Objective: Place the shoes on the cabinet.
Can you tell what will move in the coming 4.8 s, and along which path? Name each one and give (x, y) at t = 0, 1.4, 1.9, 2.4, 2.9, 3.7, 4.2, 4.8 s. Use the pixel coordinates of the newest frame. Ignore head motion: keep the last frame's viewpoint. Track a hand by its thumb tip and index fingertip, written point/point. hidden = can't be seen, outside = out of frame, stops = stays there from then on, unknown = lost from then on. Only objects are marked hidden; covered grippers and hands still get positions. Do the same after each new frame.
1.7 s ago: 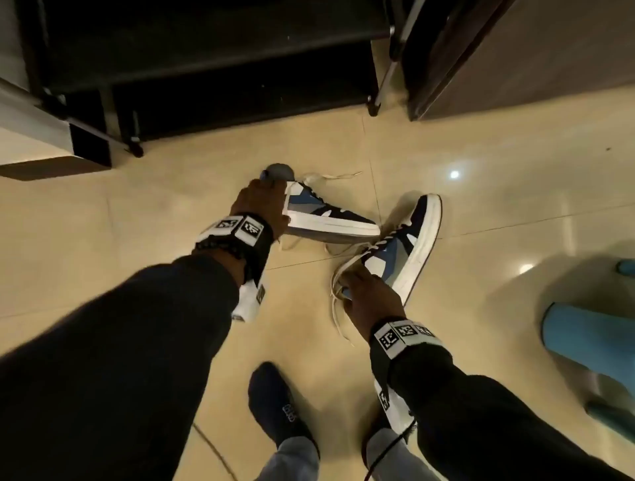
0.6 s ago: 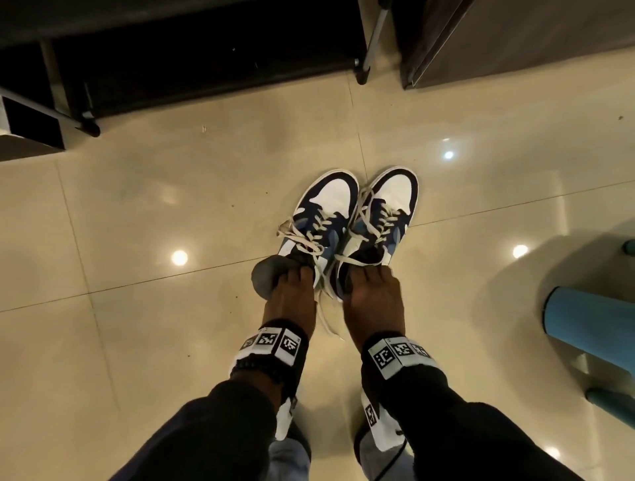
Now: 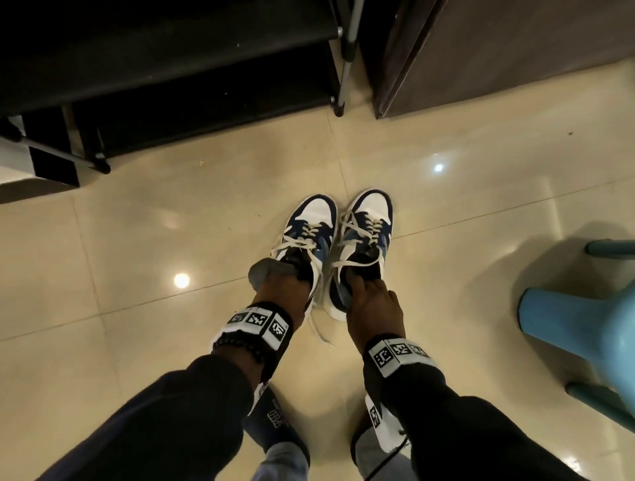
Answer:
blue and white sneaker with grey sock sticking out: (306, 243) hidden hidden outside outside outside outside outside
blue and white sneaker: (363, 243) hidden hidden outside outside hidden outside outside

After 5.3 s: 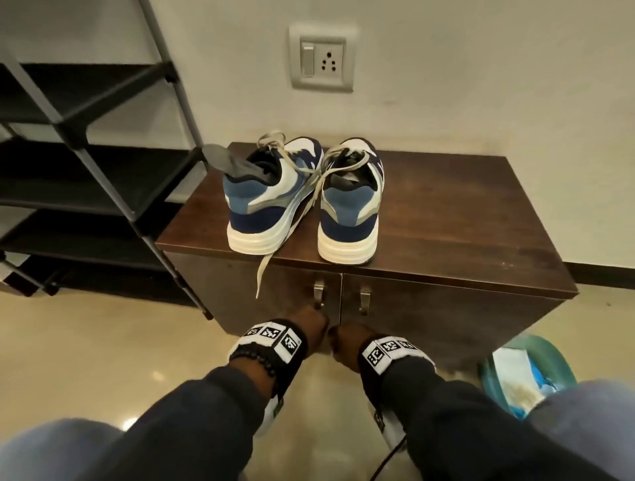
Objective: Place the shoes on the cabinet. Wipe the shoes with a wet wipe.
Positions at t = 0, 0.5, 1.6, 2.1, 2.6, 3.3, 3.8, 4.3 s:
blue and white sneaker: (350, 201) (350, 201) (350, 201) (350, 201) (352, 198) (346, 184) (352, 183) (351, 186)
crumpled white wet wipe: (524, 397) (524, 397) (580, 350) (586, 154) (400, 195) (389, 170) (391, 207) (397, 216)
left hand: (315, 334)/(317, 330) (350, 355)/(350, 351) (423, 339)/(427, 342) (413, 204)/(420, 198) (367, 217)/(359, 183) (342, 198)/(352, 178) (349, 192)/(362, 174) (350, 202)/(357, 183)
right hand: (337, 344)/(332, 341) (391, 378)/(387, 375) (586, 371)/(609, 376) (573, 155)/(566, 135) (401, 196)/(411, 167) (382, 180)/(391, 149) (388, 219)/(389, 202) (389, 223)/(391, 208)

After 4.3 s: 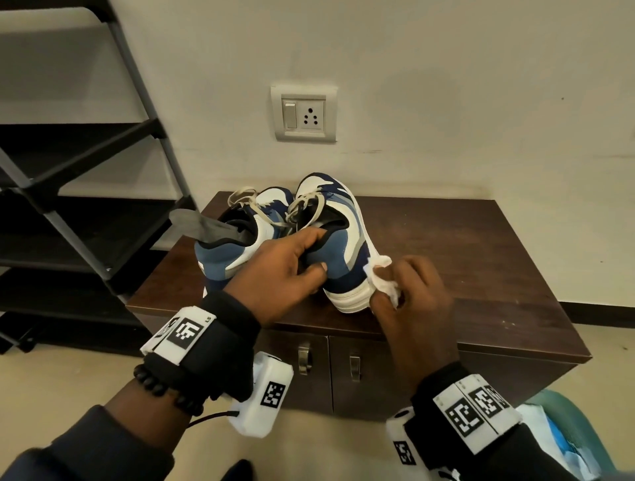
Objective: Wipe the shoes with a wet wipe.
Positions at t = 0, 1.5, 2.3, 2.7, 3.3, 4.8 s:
blue and white sneaker: (335, 238) (322, 231) (316, 239) (316, 239) (320, 240) (303, 236)
crumpled white wet wipe: (381, 277) (328, 280) (342, 253) (348, 243) (367, 255) (332, 254)
left hand: (330, 263)/(337, 241) (321, 291)/(317, 249) (320, 292)/(314, 249) (314, 293)/(313, 252) (331, 253)/(293, 272) (322, 291)/(305, 244)
right hand: (373, 284)/(374, 268) (334, 280)/(327, 263) (349, 259)/(346, 244) (357, 250)/(349, 237) (366, 257)/(368, 245) (357, 259)/(348, 239)

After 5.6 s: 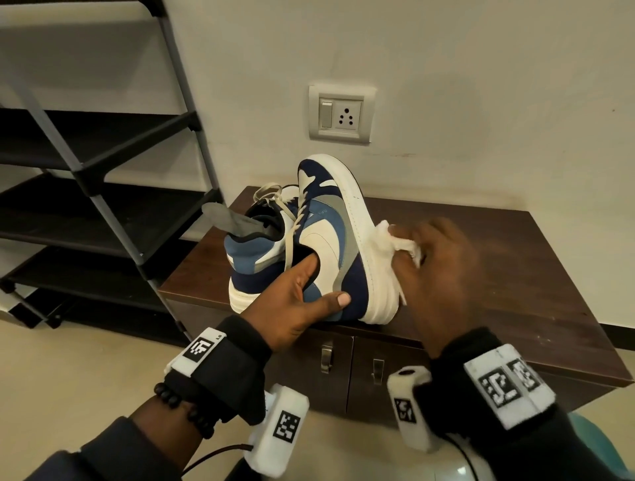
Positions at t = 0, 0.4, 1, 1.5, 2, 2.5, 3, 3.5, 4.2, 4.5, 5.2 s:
blue and white sneaker: (337, 238) (336, 240) (330, 232) (384, 193) (365, 227) (367, 213) (371, 210) (355, 203) (351, 201) (372, 192) (380, 213)
crumpled white wet wipe: (393, 248) (388, 240) (353, 249) (422, 244) (399, 258) (373, 247) (353, 284) (336, 280) (362, 249) (352, 242) (381, 236)
left hand: (349, 293)/(350, 253) (348, 295)/(350, 258) (349, 295)/(351, 261) (348, 298)/(368, 284) (362, 266)/(364, 236) (347, 294)/(353, 244) (348, 279)/(352, 239) (325, 274)/(334, 232) (315, 274)/(320, 233) (332, 283)/(341, 244) (341, 281)/(354, 244)
right hand: (392, 254)/(386, 236) (381, 250)/(371, 229) (374, 253)/(363, 233) (419, 243)/(422, 223) (390, 262)/(396, 239) (373, 258)/(370, 230) (363, 286)/(358, 274) (342, 292)/(339, 270) (374, 263)/(373, 247) (353, 244)/(350, 218) (384, 263)/(381, 254)

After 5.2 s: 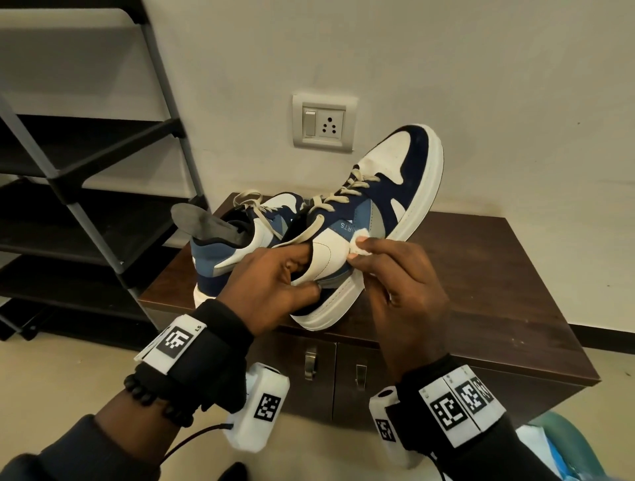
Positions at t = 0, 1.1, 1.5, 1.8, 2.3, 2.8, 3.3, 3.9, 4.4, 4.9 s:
blue and white sneaker: (359, 220) (332, 267) (331, 267) (332, 270) (340, 274) (339, 273) (341, 266) (340, 271) stops
crumpled white wet wipe: (360, 243) (356, 264) (358, 271) (372, 252) (364, 265) (364, 264) (342, 290) (345, 290) (360, 273) (367, 277)
left hand: (322, 288)/(335, 251) (333, 267)/(321, 231) (335, 269)/(325, 235) (334, 259)/(318, 268) (333, 263)/(321, 273) (339, 269)/(329, 259) (335, 267)/(321, 260) (340, 273)/(322, 262) (342, 296)/(327, 248) (344, 301)/(327, 240)
right hand: (363, 269)/(361, 261) (353, 267)/(352, 250) (349, 276)/(350, 261) (357, 250)/(354, 237) (357, 266)/(353, 255) (366, 266)/(364, 252) (349, 301)/(345, 285) (355, 298)/(350, 292) (358, 297)/(352, 288) (368, 287)/(365, 273)

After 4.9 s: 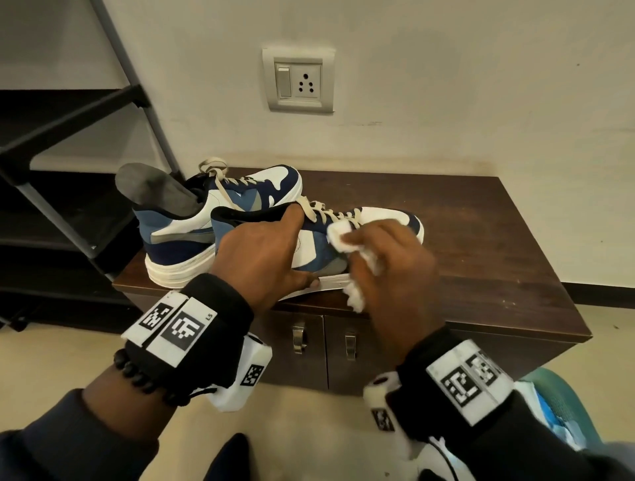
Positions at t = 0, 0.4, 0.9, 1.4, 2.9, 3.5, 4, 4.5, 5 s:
blue and white sneaker: (317, 244) (325, 244) (327, 241) (332, 242) (345, 243) (344, 243) (347, 242) (338, 233) (340, 236)
crumpled white wet wipe: (349, 245) (387, 238) (353, 245) (324, 288) (351, 263) (380, 248) (349, 282) (345, 259) (348, 271)
left hand: (326, 273)/(306, 209) (322, 267)/(313, 210) (326, 248)/(315, 217) (323, 239)/(311, 214) (330, 233)/(330, 198) (329, 236)/(331, 215) (323, 229)/(326, 214) (335, 242)/(323, 203) (337, 231)/(322, 198)
right hand: (352, 256)/(347, 242) (389, 238)/(384, 220) (359, 265)/(353, 252) (336, 326)/(328, 302) (362, 292)/(355, 273) (384, 268)/(378, 246) (357, 313)/(351, 294) (357, 280)/(348, 268) (371, 287)/(355, 271)

